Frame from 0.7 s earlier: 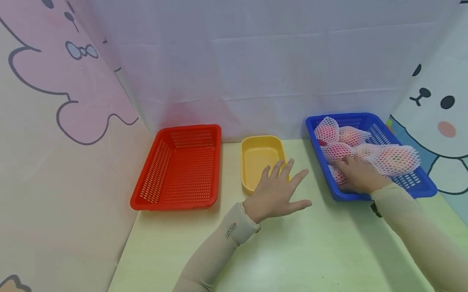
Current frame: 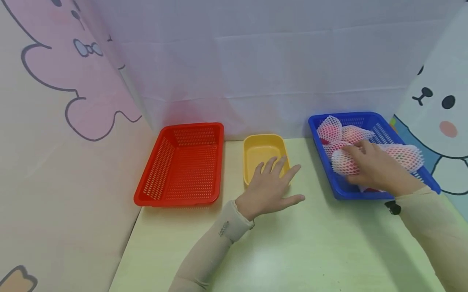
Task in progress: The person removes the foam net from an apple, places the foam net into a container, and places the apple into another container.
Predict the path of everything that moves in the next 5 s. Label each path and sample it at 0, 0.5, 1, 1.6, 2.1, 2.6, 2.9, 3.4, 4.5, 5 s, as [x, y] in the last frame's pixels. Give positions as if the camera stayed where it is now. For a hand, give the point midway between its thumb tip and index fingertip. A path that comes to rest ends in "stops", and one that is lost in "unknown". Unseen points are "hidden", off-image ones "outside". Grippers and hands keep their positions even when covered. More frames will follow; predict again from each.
red apple: [347, 162] [320, 174] [289, 193] [271, 215] [274, 216] [276, 217] [277, 218] [277, 217] [283, 197] [280, 197]
white foam net: [345, 162] [318, 174] [287, 193] [270, 215] [274, 216] [277, 217] [279, 218] [278, 217] [284, 197] [281, 197]
left hand: [301, 181] [275, 181] [260, 186] [251, 192] [251, 195] unknown
right hand: [342, 164] [312, 176] [283, 197] [267, 217] [268, 218] [274, 215] [281, 214] [275, 217] [281, 199] [276, 198]

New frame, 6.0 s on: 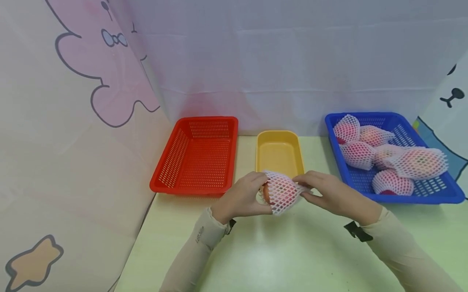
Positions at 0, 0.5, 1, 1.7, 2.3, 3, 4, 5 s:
red apple: [279, 192] [273, 189] [271, 188] [265, 190] [263, 197] [260, 196] [249, 183] [217, 143]
white foam net: [282, 192] [289, 189] [297, 189] [300, 170] [280, 148] stops
left hand: [274, 198] [273, 192] [268, 191] [262, 193] [261, 199] [258, 199] [247, 185] [216, 148]
right hand: [296, 189] [304, 190] [309, 190] [317, 166] [289, 141] [289, 136] [308, 175] [308, 185]

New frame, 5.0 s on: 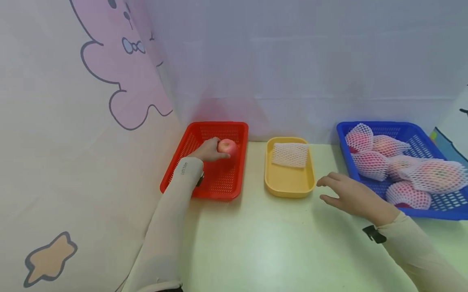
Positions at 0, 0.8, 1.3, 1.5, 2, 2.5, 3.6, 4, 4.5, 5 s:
red apple with green stem end: [438, 176] [438, 176] [438, 176] [438, 176] [438, 176] [438, 176] [428, 169] [386, 178] [345, 197] [312, 215]
white foam net: [437, 176] [437, 176] [437, 176] [437, 176] [437, 176] [437, 176] [420, 168] [381, 178] [342, 197] [309, 214]
left hand: [225, 152] [225, 153] [236, 163] [243, 175] [255, 191] [254, 194] [265, 199] [294, 195] [311, 203] [292, 210]
right hand: [319, 193] [322, 195] [327, 195] [326, 196] [352, 183] [415, 170] [424, 173] [379, 179] [338, 198] [308, 214]

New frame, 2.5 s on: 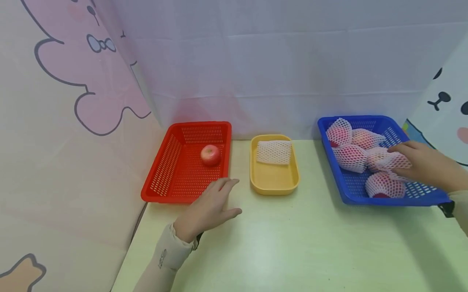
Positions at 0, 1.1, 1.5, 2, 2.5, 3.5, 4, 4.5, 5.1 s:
red apple with green stem end: [407, 163] [402, 161] [365, 173] [328, 195] [296, 213] [289, 217] [291, 215] [292, 206] [287, 205]
white foam net: [399, 163] [395, 162] [361, 175] [324, 196] [294, 213] [286, 217] [289, 215] [290, 206] [286, 204]
left hand: [239, 196] [250, 200] [279, 194] [296, 200] [278, 208] [267, 211] [264, 211] [269, 206] [276, 205]
right hand: [390, 162] [398, 164] [358, 173] [321, 194] [293, 211] [289, 216] [289, 213] [291, 204] [285, 203]

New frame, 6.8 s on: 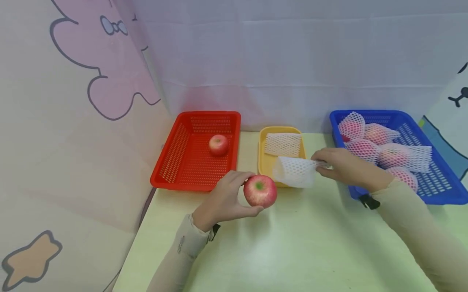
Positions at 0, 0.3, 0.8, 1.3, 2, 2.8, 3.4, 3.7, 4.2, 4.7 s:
red apple with green stem end: [260, 191] [256, 194] [255, 195] [255, 191] [227, 162] [216, 164] [218, 163] [215, 164] stops
white foam net: [295, 172] [286, 154] [285, 153] [282, 169] stops
left hand: [258, 193] [254, 195] [254, 197] [254, 193] [225, 164] [215, 167] [217, 164] [215, 164] [224, 173] [243, 188]
right hand: [313, 167] [297, 149] [296, 141] [305, 142] [319, 165] [328, 170] [331, 169] [340, 168] [376, 160] [394, 150]

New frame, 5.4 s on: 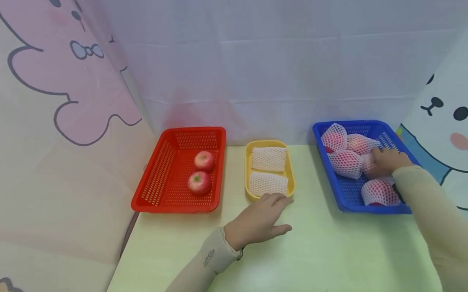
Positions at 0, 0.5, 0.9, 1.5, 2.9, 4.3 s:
apple wrapped in foam net: [374, 165] [376, 161] [376, 155] [324, 201] [268, 239] [271, 236]
left hand: [290, 215] [310, 218] [304, 216] [262, 215] [245, 229] [250, 229]
right hand: [370, 164] [373, 161] [370, 156] [315, 195] [268, 230] [272, 230]

